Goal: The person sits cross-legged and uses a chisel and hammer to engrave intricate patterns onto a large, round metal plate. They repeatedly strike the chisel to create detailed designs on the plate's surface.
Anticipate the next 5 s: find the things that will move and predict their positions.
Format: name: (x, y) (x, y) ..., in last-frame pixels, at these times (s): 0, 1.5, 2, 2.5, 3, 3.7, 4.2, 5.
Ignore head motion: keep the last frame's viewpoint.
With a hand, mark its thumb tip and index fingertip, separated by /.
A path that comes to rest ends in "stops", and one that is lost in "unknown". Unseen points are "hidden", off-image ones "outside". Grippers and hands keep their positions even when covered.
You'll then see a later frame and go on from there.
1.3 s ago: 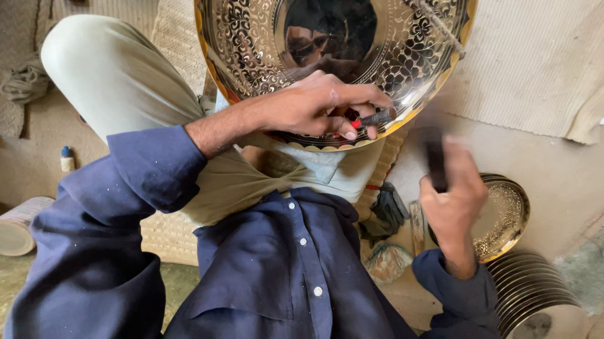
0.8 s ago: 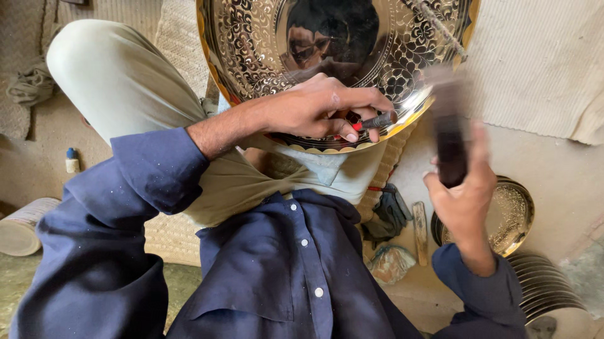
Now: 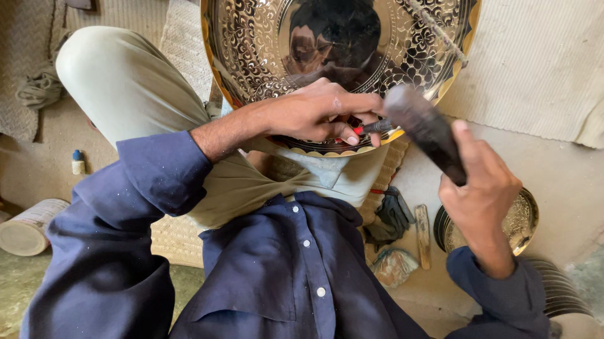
small metal chisel with red band: (374, 127) (374, 130) (375, 131) (371, 128) (366, 58) (378, 113) stops
dark flat wooden mallet: (428, 135) (424, 142) (421, 136) (417, 135) (446, 163) (503, 143) (452, 109) (434, 116)
left hand: (357, 139)/(391, 118) (358, 143)/(391, 120) (359, 143)/(392, 121) (352, 141)/(385, 120) (365, 85)/(380, 48) (367, 134)/(395, 94) stops
right hand: (446, 170)/(472, 127) (443, 181)/(451, 150) (435, 171)/(451, 129) (425, 178)/(449, 140) (384, 169)/(428, 155) (431, 174)/(492, 153) (439, 160)/(478, 112) (455, 150)/(474, 103)

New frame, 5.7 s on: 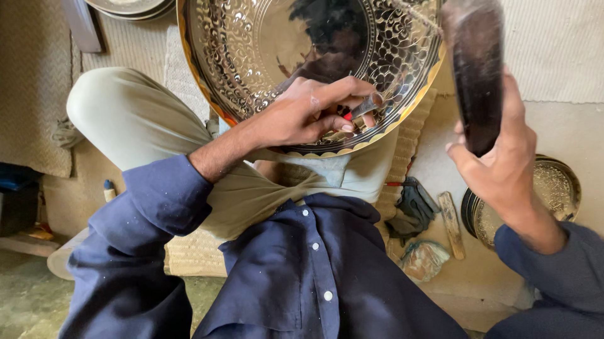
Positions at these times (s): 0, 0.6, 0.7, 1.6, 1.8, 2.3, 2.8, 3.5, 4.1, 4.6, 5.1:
small metal chisel with red band: (362, 107) (360, 100) (361, 100) (362, 102) (360, 102) (360, 103) (365, 95) stops
dark flat wooden mallet: (477, 75) (429, 95) (483, 76) (439, 74) (440, 77) (419, 95) (524, 72) (462, 71) (455, 75) (448, 76) (422, 95)
left hand: (351, 126)/(372, 87) (356, 117)/(371, 80) (351, 120)/(367, 85) (351, 119)/(373, 81) (349, 118)/(371, 82) (348, 118)/(368, 84) (357, 111)/(372, 81) (354, 117)/(373, 81) (353, 116)/(377, 81) (354, 118)/(376, 81) (356, 113)/(369, 81)
right hand: (455, 135)/(486, 77) (446, 141)/(468, 90) (449, 131)/(515, 73) (448, 127)/(479, 66) (455, 129)/(483, 72) (480, 131)/(461, 83) (461, 129)/(525, 84) (443, 128)/(486, 62) (462, 131)/(492, 66) (475, 126)/(481, 77) (484, 126)/(463, 86)

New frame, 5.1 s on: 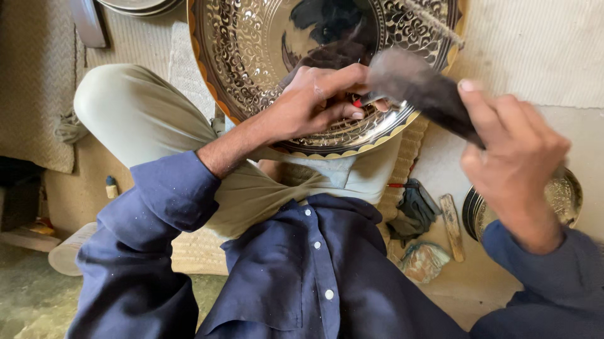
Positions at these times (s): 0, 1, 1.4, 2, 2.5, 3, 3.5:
small metal chisel with red band: (370, 98) (374, 101) (375, 101) (375, 100) (378, 83) (388, 96) (385, 100)
dark flat wooden mallet: (428, 95) (463, 78) (507, 76) (495, 80) (442, 95) (509, 105) (465, 107)
left hand: (361, 113)/(376, 81) (363, 119)/(385, 86) (363, 119)/(385, 87) (361, 115)/(384, 84) (364, 99)/(385, 63) (368, 111)/(393, 81) (367, 114)/(393, 84)
right hand: (490, 127)/(470, 87) (460, 127)/(486, 83) (467, 132)/(512, 76) (470, 136)/(504, 82) (463, 139)/(483, 100) (460, 146)/(508, 105) (475, 142)/(501, 100)

